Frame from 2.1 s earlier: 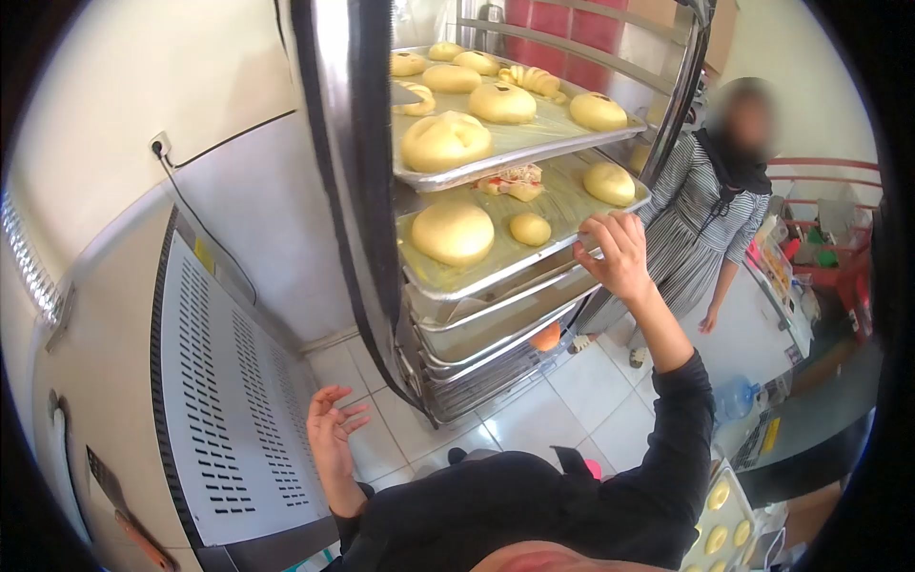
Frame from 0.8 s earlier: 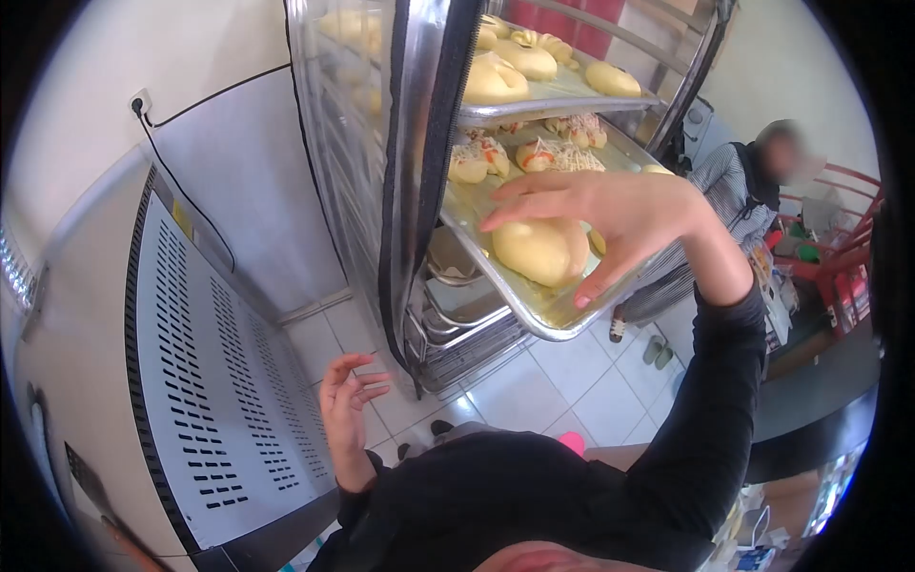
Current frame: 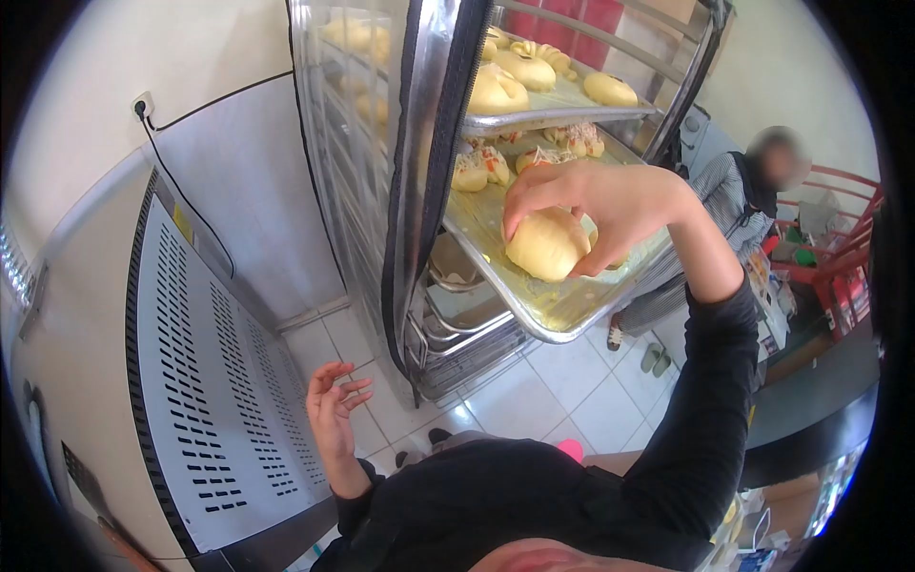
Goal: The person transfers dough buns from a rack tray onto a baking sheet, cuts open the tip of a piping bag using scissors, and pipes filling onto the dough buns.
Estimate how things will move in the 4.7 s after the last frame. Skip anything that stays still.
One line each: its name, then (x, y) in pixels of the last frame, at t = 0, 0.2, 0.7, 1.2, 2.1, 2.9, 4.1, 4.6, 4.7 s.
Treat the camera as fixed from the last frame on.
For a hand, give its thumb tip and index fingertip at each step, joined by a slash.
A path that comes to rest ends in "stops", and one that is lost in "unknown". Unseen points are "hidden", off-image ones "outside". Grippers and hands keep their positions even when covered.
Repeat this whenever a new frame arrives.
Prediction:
large round dough bun: (546, 243) (556, 219) (551, 239) stops
oval dough bun: (627, 158) (627, 158) (627, 158) (627, 158) (655, 193) (684, 165) (635, 177) stops
right hand: (582, 268)/(519, 234) (600, 242)/(530, 196) (589, 264)/(519, 224) (678, 222)/(633, 137) (670, 222)/(639, 176) (707, 178)/(671, 140) (787, 339)/(796, 284) (715, 489)/(734, 458) (709, 490)/(728, 459)

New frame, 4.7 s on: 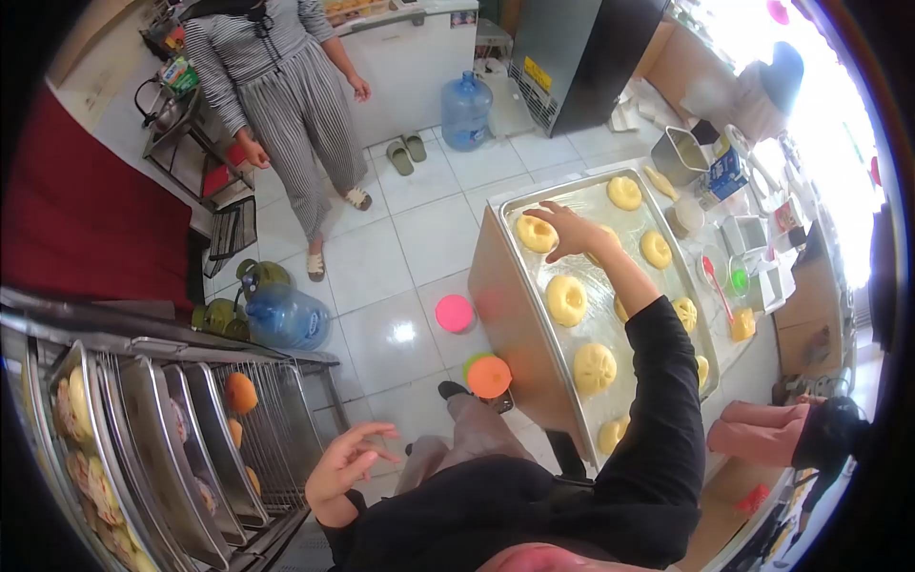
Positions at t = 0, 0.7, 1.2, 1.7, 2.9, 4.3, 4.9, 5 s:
piping bag of pale cream: hidden hidden hidden hidden hidden (785, 222) (734, 180) (741, 174)
left hand: (375, 455)/(388, 428) (407, 379)/(420, 354) (403, 381)/(416, 356) (418, 366)/(429, 345) (472, 439)/(484, 408) (791, 233)/(782, 213) (734, 187)/(733, 172) (741, 182)/(741, 169)
right hand: (554, 260)/(528, 212) (546, 245)/(522, 216) (544, 246)/(521, 209) (617, 193)/(635, 175) (733, 382)/(746, 357) (783, 459)/(779, 441) (797, 380)/(789, 375) (799, 373)/(791, 368)

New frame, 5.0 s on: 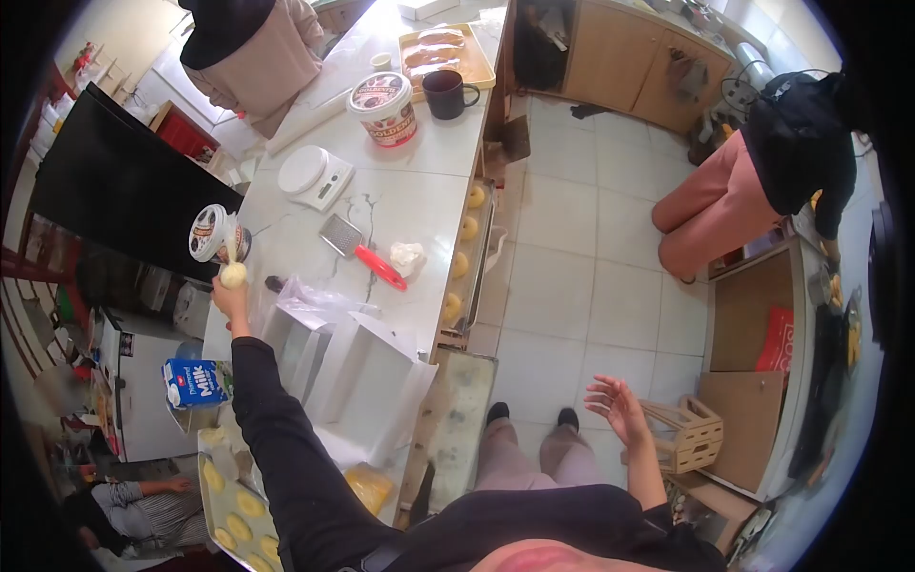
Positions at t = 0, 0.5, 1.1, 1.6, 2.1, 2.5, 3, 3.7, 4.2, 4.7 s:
piping bag of pale cream: (233, 270) (300, 407) (639, 491) (625, 544) (589, 562) (551, 505) (537, 507) (534, 569) outside outside
blue-handled scissors: hidden hidden hidden hidden hidden hidden (420, 474) (502, 571) outside outside
left hand: (242, 278)/(222, 275) (323, 441)/(220, 386) (625, 502)/(625, 485) (611, 565)/(610, 555) (592, 570)/(591, 569) (561, 506)/(560, 507) (546, 509)/(544, 509) outside outside outside
right hand: (624, 381)/(599, 378) (646, 350)/(610, 338) (651, 468)/(647, 467) (619, 516)/(628, 508) (522, 525)/(521, 522) (441, 490)/(445, 484) (412, 476)/(413, 475) (483, 560)/(479, 558) outside/(428, 568) outside

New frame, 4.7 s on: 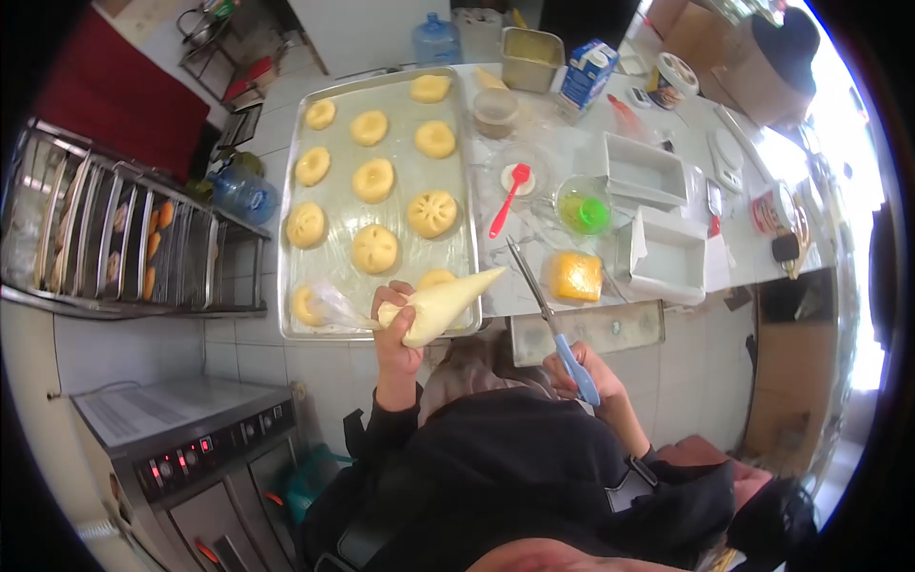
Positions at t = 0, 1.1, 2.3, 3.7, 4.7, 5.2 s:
piping bag of pale cream: (436, 306) (487, 293) (489, 308) (340, 236) (420, 146) (426, 155)
blue-handled scissors: (553, 326) (576, 317) (573, 325) hidden hidden hidden
left hand: (406, 311)/(399, 301) (460, 304)/(450, 295) (461, 321)/(452, 310) (367, 319)/(323, 246) (249, 339)/(280, 341) outside
right hand: (594, 389)/(566, 389) (615, 372)/(582, 376) (611, 381)/(579, 383) (400, 214)/(399, 205) (461, 121)/(439, 121) (477, 121)/(456, 137)

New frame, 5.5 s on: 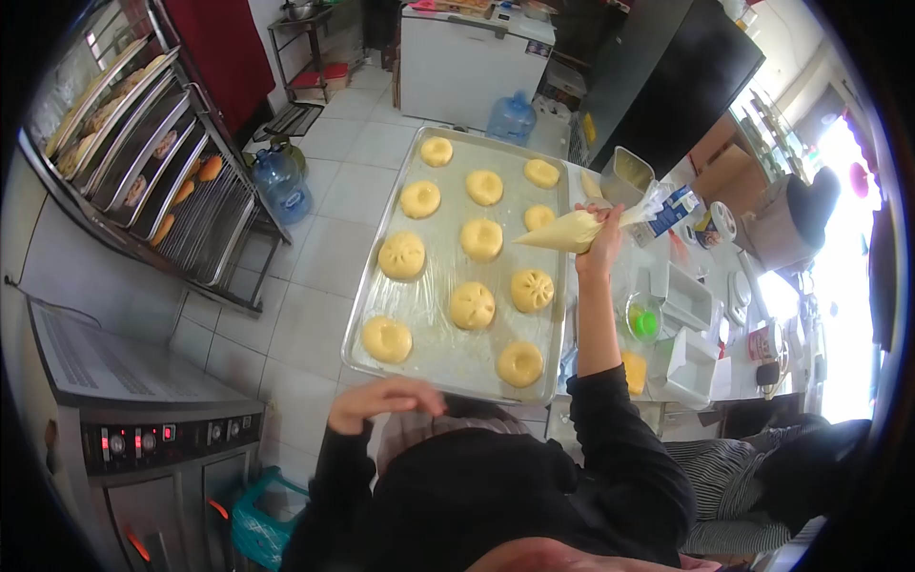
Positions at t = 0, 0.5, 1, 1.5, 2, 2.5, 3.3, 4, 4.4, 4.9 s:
piping bag of pale cream: (568, 232) (505, 217) (497, 215) (492, 214) (491, 208) (494, 208) (494, 214) (495, 214) (499, 210) (506, 215)
left hand: (416, 403)/(436, 409) (372, 428)/(374, 423) (358, 403)/(362, 405) stops
right hand: (621, 207)/(601, 219) (542, 186)/(529, 209) (533, 184)/(521, 201) (528, 182)/(517, 204) (526, 176)/(517, 198) (528, 175)/(520, 196) (530, 178)/(522, 199) (531, 179)/(524, 200) (535, 175)/(529, 196) (541, 180)/(535, 200)

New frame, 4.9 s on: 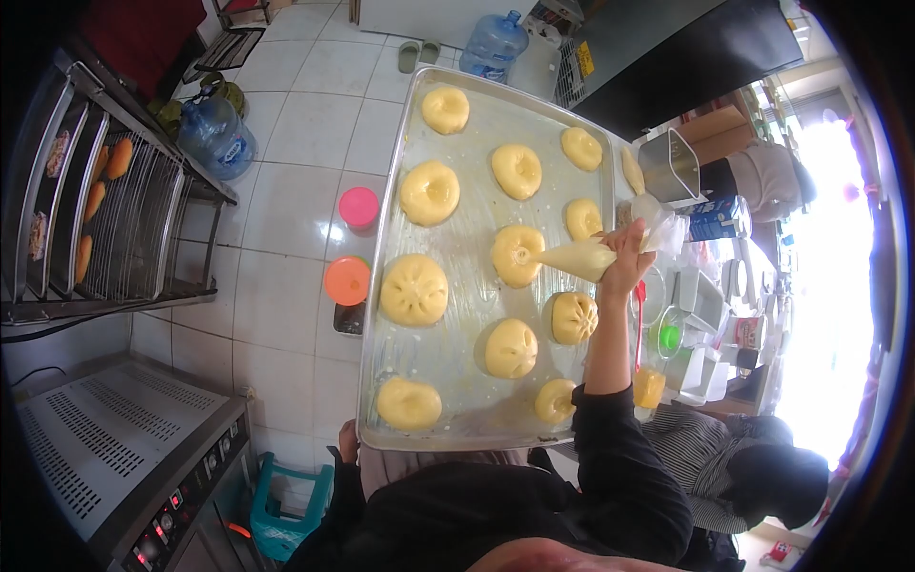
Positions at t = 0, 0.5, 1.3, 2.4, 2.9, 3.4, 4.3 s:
right hand: (641, 222)/(625, 246) (632, 224)/(614, 240) (637, 223)/(616, 239) (648, 220)/(630, 243) (637, 211)/(616, 227) (651, 217)/(634, 236) (650, 215)/(632, 238)

